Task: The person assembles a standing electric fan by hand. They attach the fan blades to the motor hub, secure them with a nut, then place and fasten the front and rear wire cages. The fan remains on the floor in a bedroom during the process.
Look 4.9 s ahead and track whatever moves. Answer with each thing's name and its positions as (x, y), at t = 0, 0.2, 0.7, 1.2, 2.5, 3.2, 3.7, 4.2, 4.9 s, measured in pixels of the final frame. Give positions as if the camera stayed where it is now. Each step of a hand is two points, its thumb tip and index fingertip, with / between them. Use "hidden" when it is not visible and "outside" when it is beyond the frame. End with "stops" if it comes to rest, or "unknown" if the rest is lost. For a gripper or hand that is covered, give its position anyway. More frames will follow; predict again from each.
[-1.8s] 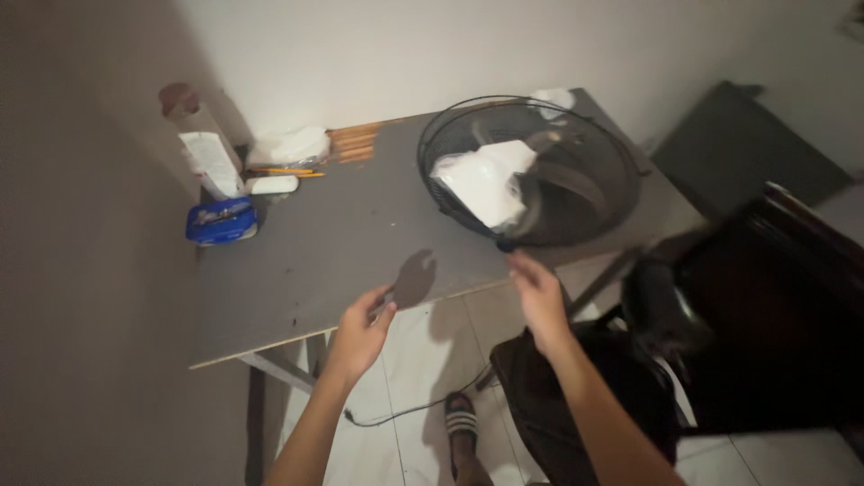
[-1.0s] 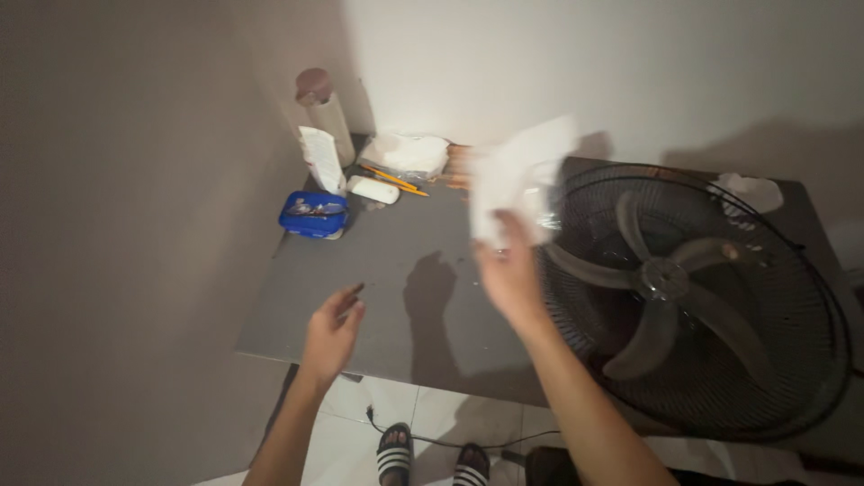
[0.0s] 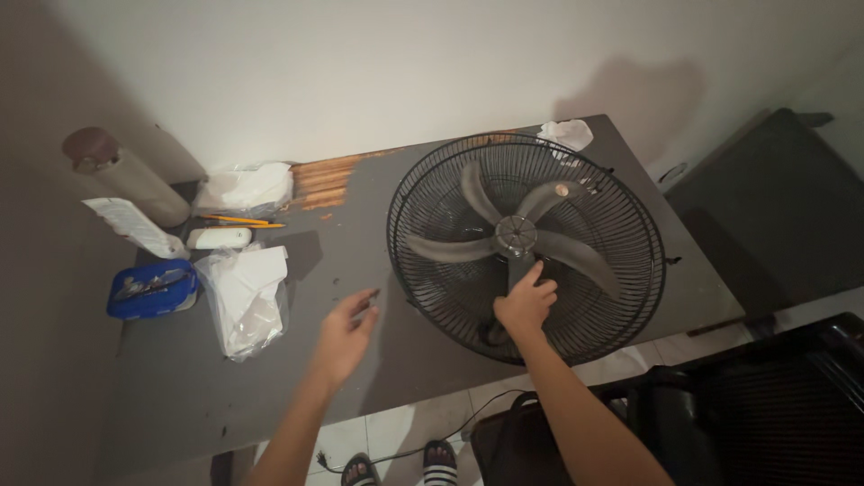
translucent five-blade fan rotor: (514, 236) (520, 239) (538, 236) (586, 380) outside (328, 372) (324, 335) (310, 341) (307, 343)
left hand: (375, 307)/(373, 287) (391, 303)/(388, 283) (408, 308)/(410, 284) (510, 451)/(485, 386) outside (310, 373)/(313, 377) (309, 349)/(302, 364) (304, 342)/(301, 362) (434, 282)/(418, 279)
right hand: (501, 300)/(548, 264) (511, 302)/(553, 265) (525, 319)/(574, 280) outside/(629, 476) outside (380, 384)/(385, 350) (385, 325)/(386, 296) (425, 329)/(438, 303) (462, 330)/(458, 312)

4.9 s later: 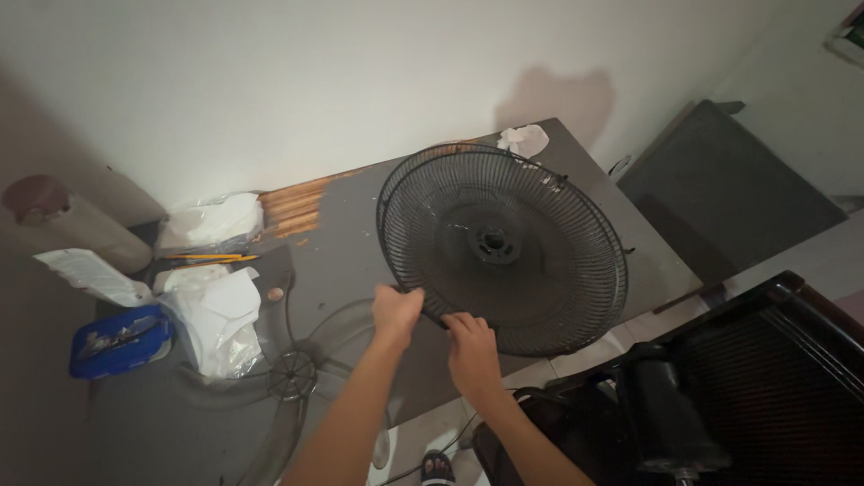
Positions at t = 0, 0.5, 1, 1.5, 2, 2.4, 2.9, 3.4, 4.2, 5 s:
black rear wire cage with open hub: (498, 247) (496, 246) (499, 244) (500, 239) (490, 222) (498, 243) (505, 188) (483, 216) (499, 235) (474, 362)
black ring lock nut: (484, 327) (484, 327) (484, 327) (484, 327) (484, 327) (484, 327) (484, 327) (484, 327) (514, 388) (450, 370)
round black blade cap: (485, 331) (485, 331) (485, 331) (485, 331) (485, 331) (485, 331) (485, 331) (485, 331) (512, 392) (450, 368)
left hand: (416, 293)/(400, 293) (416, 287)/(399, 285) (417, 289)/(402, 282) (426, 277)/(408, 264) (421, 275)/(417, 266) (428, 275)/(412, 254) (416, 287)/(428, 260) (401, 318)/(373, 273) (405, 343)/(378, 292) outside/(314, 454)
right hand: (451, 336)/(444, 319) (451, 336)/(448, 320) (450, 336)/(447, 318) (466, 336)/(473, 322) (474, 323)/(481, 311) (468, 330)/(482, 329) (489, 419)/(483, 406) (466, 344)/(500, 330) (495, 382)/(523, 373) (433, 367)/(460, 342)

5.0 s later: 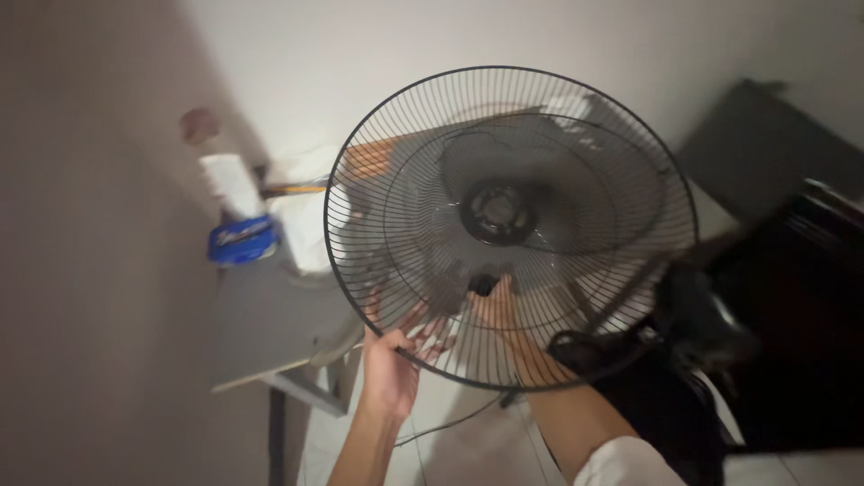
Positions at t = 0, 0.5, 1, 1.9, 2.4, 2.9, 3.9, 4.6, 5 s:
black rear wire cage with open hub: (502, 217) (397, 238) (357, 277) (504, 456) outside outside (778, 455) (773, 424) (767, 411)
black ring lock nut: (483, 283) (450, 283) (539, 280) outside outside outside outside hidden hidden
round black blade cap: (483, 286) (448, 286) (482, 299) stops
left hand: (410, 336)/(378, 282) (337, 385)/(295, 344) (319, 422)/(270, 389) outside/(355, 478) outside (562, 457)/(557, 434) (572, 379)/(584, 390) (596, 379)/(605, 385) (589, 370)/(598, 373)
right hand: (468, 286)/(493, 269) (440, 292)/(463, 268) (520, 279)/(539, 260) outside outside outside outside (754, 450)/(778, 456) (729, 434)/(818, 431)

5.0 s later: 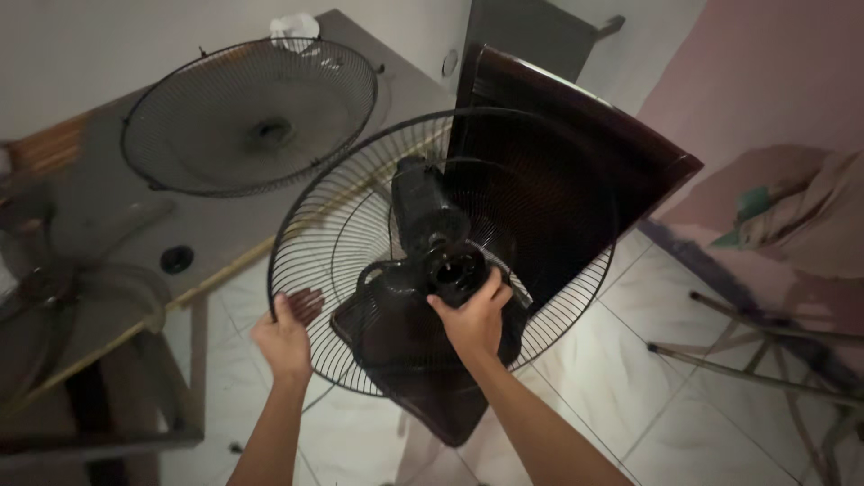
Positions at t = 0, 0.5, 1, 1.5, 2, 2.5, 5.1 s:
black rear wire cage with open hub: (452, 270) (432, 244) (435, 242) (437, 246) (438, 238) (438, 235) hidden
left hand: (280, 294)/(306, 294) (271, 297)/(300, 293) (275, 284)/(302, 283) (276, 281)/(301, 282) (276, 275)/(296, 275) (320, 283)/(279, 290) unknown
right hand: (430, 303)/(496, 271) (446, 276)/(490, 247) (429, 280)/(483, 242) (425, 269)/(472, 233) (415, 249)/(467, 225) (416, 246)/(466, 225) outside

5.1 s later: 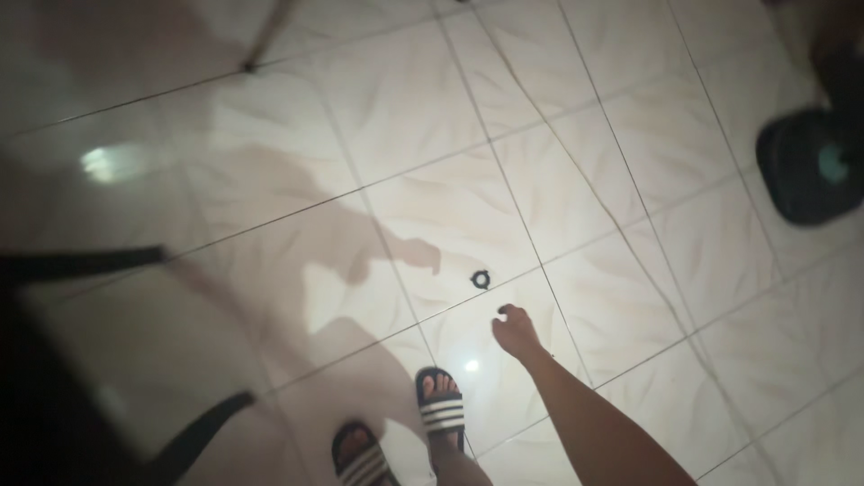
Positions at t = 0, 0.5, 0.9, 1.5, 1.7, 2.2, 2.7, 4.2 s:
black ring lock nut: (481, 279) (487, 293) (381, 265) outside outside hidden hidden hidden
right hand: (495, 319)/(501, 308) (470, 312)/(474, 299) (379, 269)/(388, 268) outside outside outside outside outside

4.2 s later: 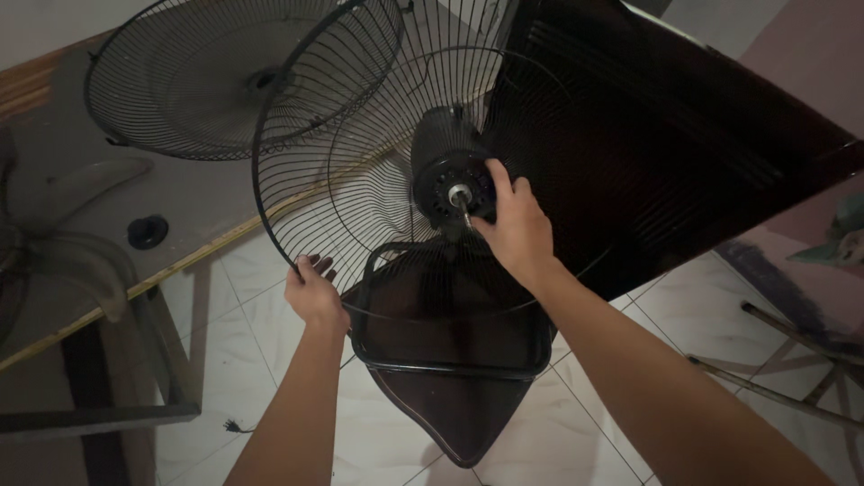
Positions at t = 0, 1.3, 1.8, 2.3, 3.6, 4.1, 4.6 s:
black ring lock nut: hidden hidden (502, 233) (501, 238) (472, 199) (466, 191) (463, 193)
left hand: (303, 260)/(317, 258) (431, 236)/(443, 164) (427, 232)/(445, 168) (427, 241)/(449, 165) (435, 246)/(450, 159) stops
right hand: (474, 224)/(495, 162) (484, 230)/(488, 160) (480, 241)/(517, 194) (481, 251)/(505, 211) (465, 184)/(480, 195) (475, 175)/(468, 190) (456, 173)/(467, 194)

